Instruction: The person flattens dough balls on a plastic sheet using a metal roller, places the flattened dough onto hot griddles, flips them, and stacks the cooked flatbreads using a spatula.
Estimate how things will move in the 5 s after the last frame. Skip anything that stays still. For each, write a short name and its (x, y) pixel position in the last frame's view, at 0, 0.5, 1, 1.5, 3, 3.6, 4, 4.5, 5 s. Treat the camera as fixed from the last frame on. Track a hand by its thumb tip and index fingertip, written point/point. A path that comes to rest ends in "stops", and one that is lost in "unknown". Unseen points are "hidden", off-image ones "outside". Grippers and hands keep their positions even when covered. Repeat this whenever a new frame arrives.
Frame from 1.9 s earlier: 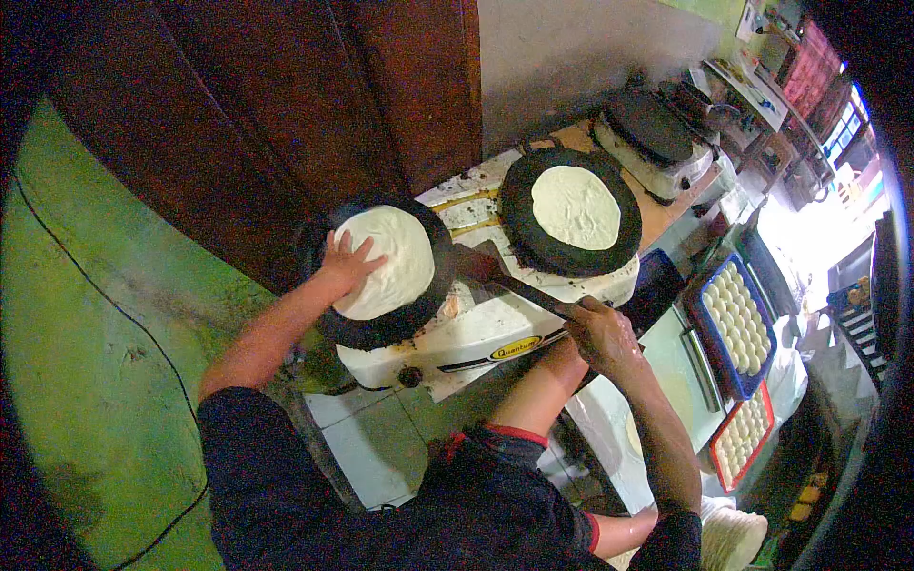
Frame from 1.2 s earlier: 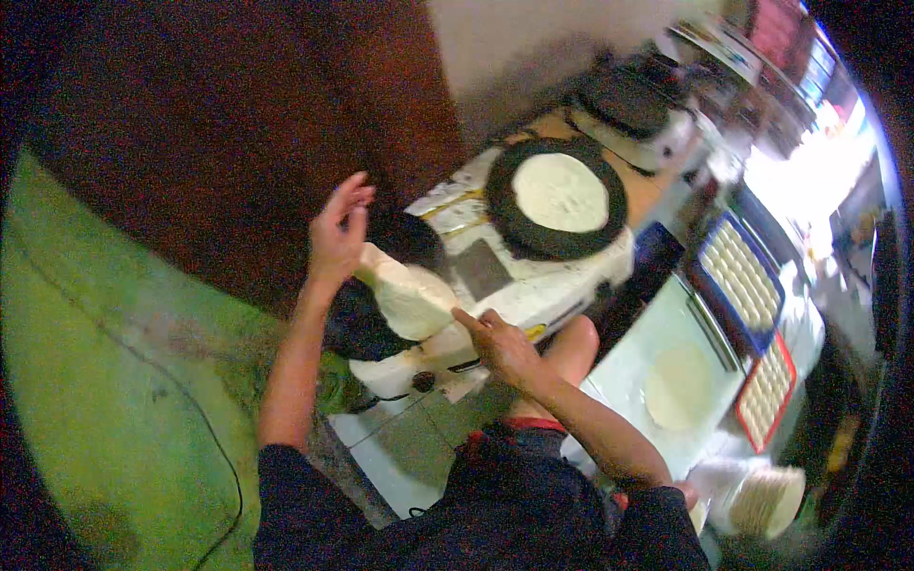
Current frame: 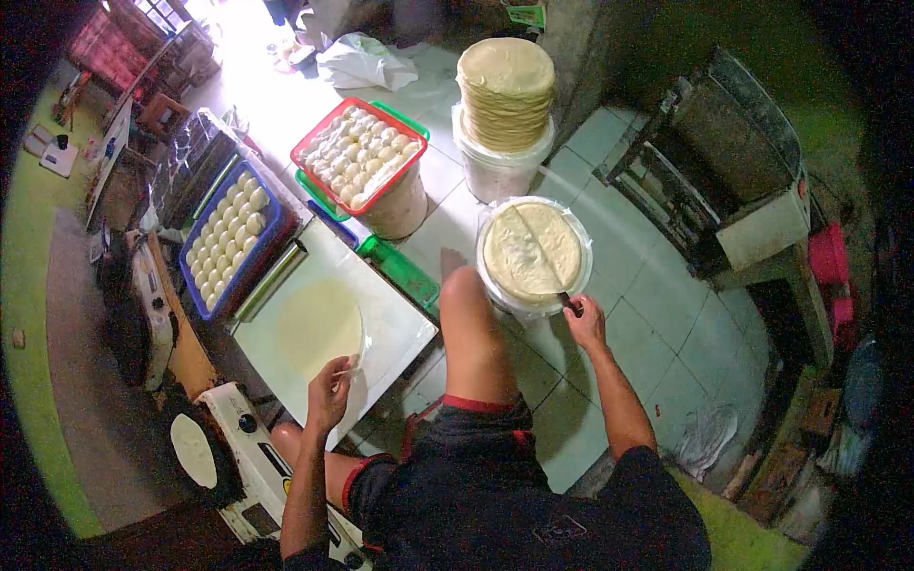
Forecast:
dark long-handled spatula: (551, 274) (528, 266) (263, 387) stops
clear plastic sheet: (328, 328) (330, 325) (292, 305) (229, 252) hidden hidden hidden hidden (241, 255)
flattened dough round: (318, 327) (318, 327) (318, 327) (324, 336) outside outside stops
left hand: (348, 373)/(347, 360) (353, 401)/(344, 383) (191, 270)/(181, 261) (280, 333)/(269, 322) outside outside outside (244, 561)/(238, 563) (213, 324)/(231, 333)
right hand: (567, 306)/(573, 297) (550, 306)/(561, 301) (341, 280)/(342, 279) (281, 310)/(279, 310) (267, 570)/(268, 570) outside outside/(286, 567) (257, 521)/(258, 516) (257, 238)/(263, 234)

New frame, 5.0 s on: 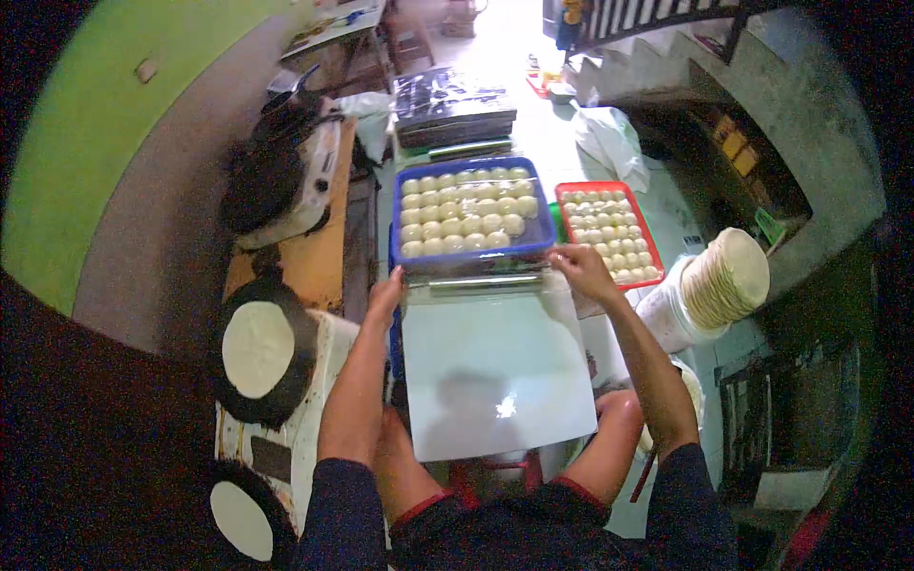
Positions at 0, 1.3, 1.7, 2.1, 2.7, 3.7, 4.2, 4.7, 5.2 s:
metal roller: (484, 283) (484, 283) (484, 283) (484, 283) (484, 283) (487, 283) (490, 344) (491, 341) (500, 356)
clear plastic sheet: (478, 236) (489, 295) (497, 373) (490, 369) stops
pale piece of dough: (527, 207) (497, 370) (496, 365) (496, 365) (496, 365) (496, 365) (490, 370) (489, 369) (497, 363)
left hand: (401, 267)/(405, 287) (456, 290)/(454, 289) (458, 401)/(462, 399) (473, 448)/(480, 436) (472, 451)/(479, 433) (474, 453)/(481, 436) (473, 451)/(475, 440) stops
right hand: (551, 257)/(550, 255) (460, 371)/(476, 328) (559, 338)/(558, 318) (415, 244)/(425, 216) (438, 192)/(459, 168) (472, 296)/(468, 270) (470, 362)/(466, 334) (467, 358)/(470, 335) (484, 367)/(482, 346)

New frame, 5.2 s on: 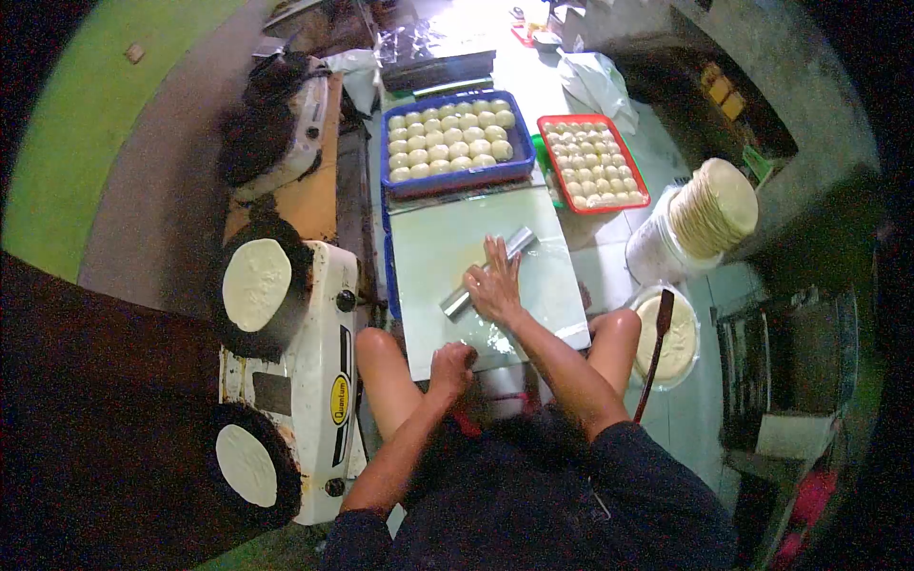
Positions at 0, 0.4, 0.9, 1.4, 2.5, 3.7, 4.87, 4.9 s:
dark long-handled spatula: (657, 348) (657, 348) (657, 348) (657, 348) (668, 343) (248, 310) (613, 278) (643, 292)
metal roller: (488, 271) (484, 270) (489, 270) (496, 263) (476, 205) stops
round flatbread: (257, 284) (257, 284) (257, 284) (257, 284) (257, 284) (244, 296) (585, 216) (625, 233)
left hand: (466, 366)/(470, 359) (466, 367)/(471, 356) (466, 369)/(471, 357) (466, 366)/(474, 357) (512, 275)/(478, 247) (331, 400)/(326, 387) (350, 288)/(345, 272) (372, 288)/(367, 272)
right hand: (472, 280)/(469, 259) (471, 262)/(473, 263) (467, 280)/(453, 252) (495, 281)/(475, 261) (656, 393)/(666, 382) (292, 309)/(277, 303) (634, 338)/(635, 322) (656, 351)/(658, 335)

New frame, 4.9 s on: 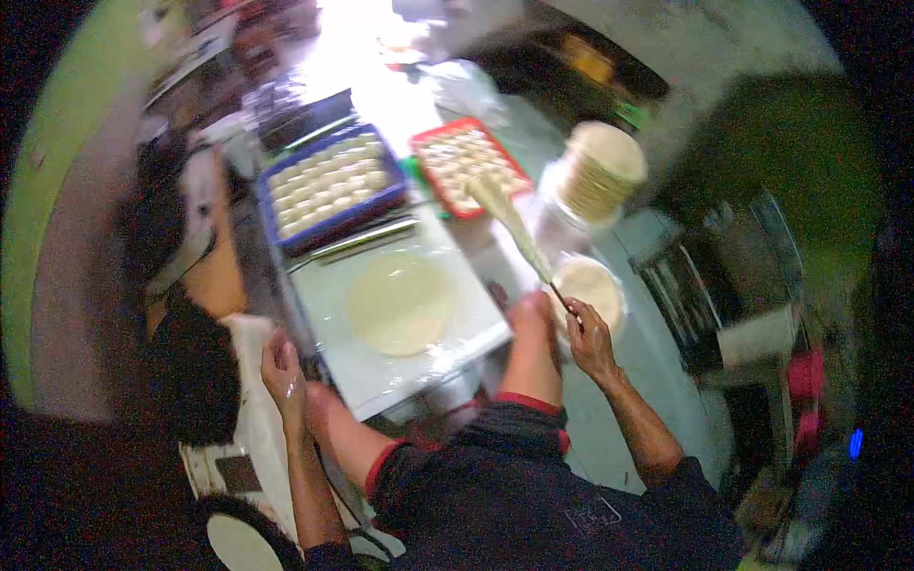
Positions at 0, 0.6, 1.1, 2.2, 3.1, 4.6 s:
dark long-handled spatula: (540, 268) (607, 318) (607, 319) (555, 265) (555, 265) hidden
clear plastic sheet: (397, 311) (404, 296) (404, 297) (335, 196) (335, 196) hidden
round flatbread: (507, 221) (592, 299) (583, 307) (583, 307) (583, 307) hidden
pale piece of dough: (401, 303) (401, 303) (401, 303) (396, 303) (411, 328) (186, 375)
left hand: (287, 345)/(279, 332) (440, 335)/(437, 322) (412, 343)/(410, 329) (359, 252)/(352, 234) (376, 308)/(381, 316) (159, 371)/(144, 363)
right hand: (573, 317)/(570, 302) (605, 363)/(606, 354) (600, 363)/(595, 365) (373, 254)/(376, 258) (418, 303)/(389, 299) (164, 359)/(154, 344)

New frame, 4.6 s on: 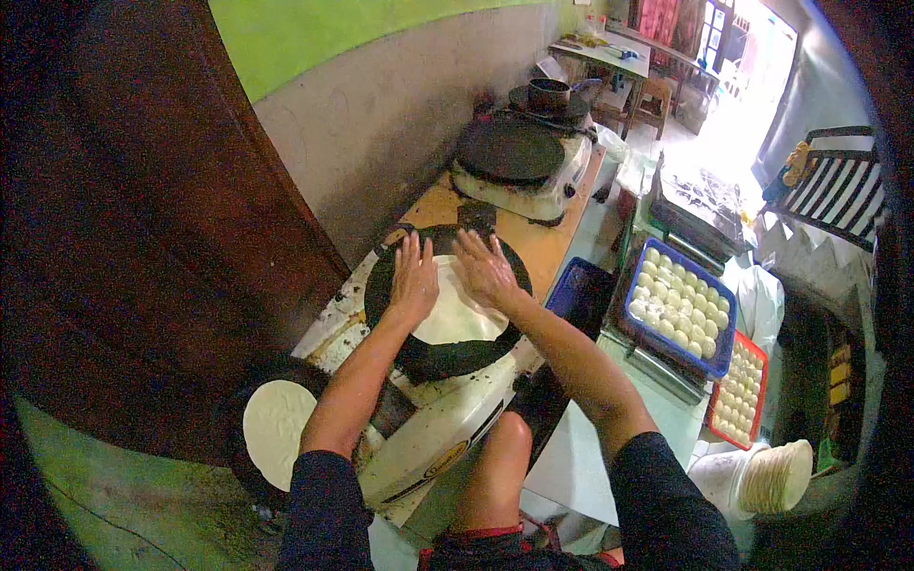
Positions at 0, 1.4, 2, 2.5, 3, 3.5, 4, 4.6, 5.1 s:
clear plastic sheet: hidden hidden hidden hidden hidden hidden (679, 333) (669, 338) (682, 365)
pale piece of dough: (713, 349) (713, 349) (713, 349) (713, 349) (713, 349) (713, 349) (713, 349) (705, 344) (629, 450)
left hand: (433, 264)/(426, 238) (431, 273)/(433, 268) (427, 264)/(428, 241) (427, 277)/(430, 255) (440, 287)/(436, 264) (425, 376)/(448, 358) (623, 322)/(605, 334) (626, 396)/(627, 355) (666, 360)/(667, 359)
right hand: (456, 267)/(458, 242) (472, 258)/(469, 253) (472, 260)/(464, 247) (476, 251)/(472, 231) (461, 292)/(465, 268) (533, 376)/(529, 367) (734, 379)/(726, 384) (691, 343)/(700, 344) (628, 451)/(632, 435)

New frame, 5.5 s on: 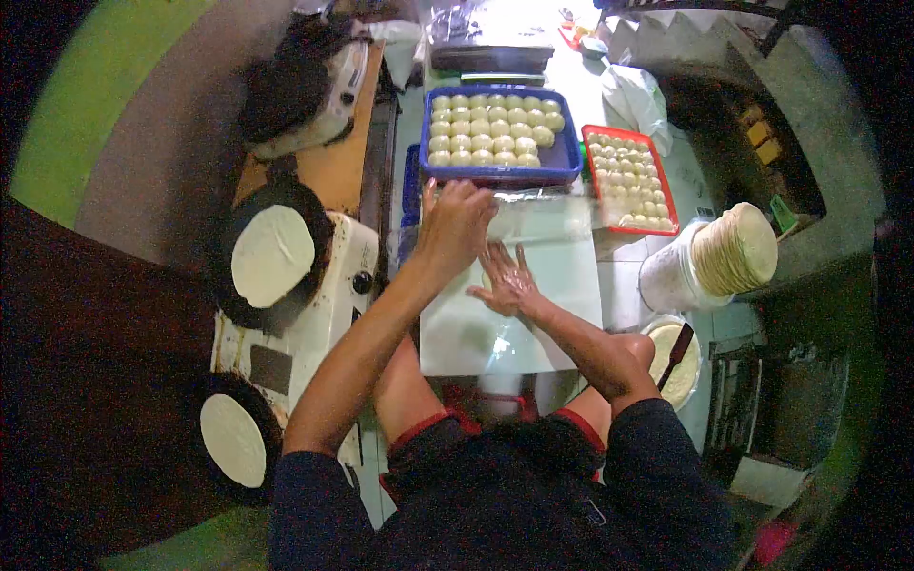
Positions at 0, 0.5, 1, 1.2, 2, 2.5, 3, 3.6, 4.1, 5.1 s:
metal roller: (514, 204) (514, 204) (502, 225) (501, 283) (496, 274) (510, 276) (517, 265) (518, 278) (523, 269) (513, 204)
clear plastic sheet: (521, 221) (513, 290) stops
pale piece of dough: (506, 290) (509, 291) (509, 291) (507, 292) (507, 290) (514, 282) (517, 275) (517, 279) stops
left hand: (490, 214)/(491, 210) (484, 337)/(486, 332) (492, 371)/(524, 357) (495, 373)/(527, 362) (494, 375)/(526, 365) (489, 374)/(520, 366) (478, 372)/(482, 362) (475, 373)/(481, 363) (478, 376)/(485, 362) (513, 311)/(499, 275)
right hand: (472, 293)/(486, 246) (600, 241)/(598, 228) (499, 236)/(485, 210) (499, 296)/(483, 268) (486, 289)/(481, 261) (494, 282)/(491, 257) (505, 256)/(507, 255) (491, 293)/(480, 266) (518, 282)/(502, 253) (655, 416)/(670, 409)

